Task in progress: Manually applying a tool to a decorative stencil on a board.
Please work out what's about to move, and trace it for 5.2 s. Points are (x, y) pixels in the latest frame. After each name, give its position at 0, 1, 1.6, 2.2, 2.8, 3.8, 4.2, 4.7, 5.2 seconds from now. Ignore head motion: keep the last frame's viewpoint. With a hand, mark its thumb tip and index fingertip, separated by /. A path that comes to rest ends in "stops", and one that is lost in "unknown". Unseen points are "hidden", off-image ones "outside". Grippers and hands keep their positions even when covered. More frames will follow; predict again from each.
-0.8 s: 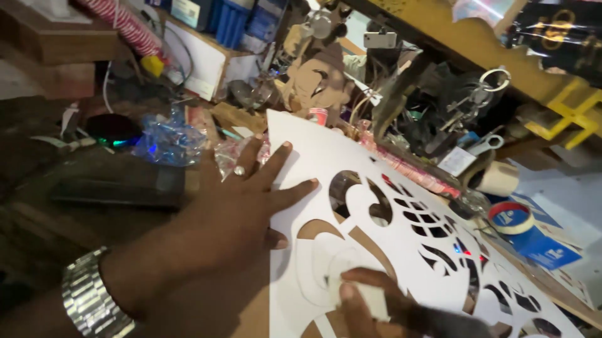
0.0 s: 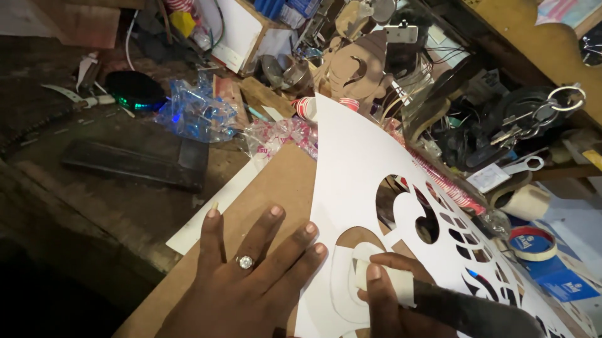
craft knife with tape-wrapped blade: (442, 300) (441, 292) (442, 298) (442, 289) (427, 283) (429, 294) (431, 305) (444, 300) (438, 309)
left hand: (297, 301)/(313, 250) (311, 337)/(314, 245) outside/(316, 245) (312, 336)/(314, 246) (307, 335)/(315, 246) outside/(316, 246) outside/(318, 247) outside/(317, 246) outside/(321, 249)
right hand: (377, 267)/(377, 266) (376, 274)/(375, 273) (378, 285)/(385, 280) (375, 265)/(378, 264) (361, 254)/(367, 254) (364, 284)/(367, 279) (361, 297)/(365, 287) (377, 296)/(380, 284) (373, 282)/(378, 273)

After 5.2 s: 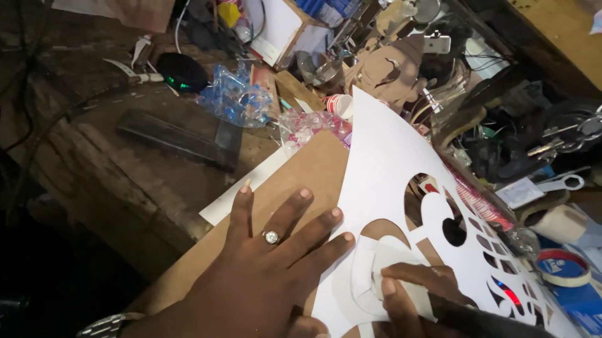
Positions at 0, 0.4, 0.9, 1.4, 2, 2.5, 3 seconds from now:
craft knife with tape-wrapped blade: (456, 316) (425, 333) outside outside (486, 333) (491, 327) (480, 318)
small white paper cutout: (361, 267) (374, 269) (362, 254) hidden hidden hidden hidden
left hand: (324, 334)/(346, 241) (336, 315)/(368, 253) (369, 267)/(363, 237) (358, 247)/(364, 227) (375, 264)/(378, 237) unknown
right hand: (391, 282)/(396, 274) (371, 307)/(374, 291) (408, 307)/(404, 303) (413, 306)/(410, 298) (417, 306)/(417, 295) (426, 301)/(425, 286) (419, 292)/(417, 281)

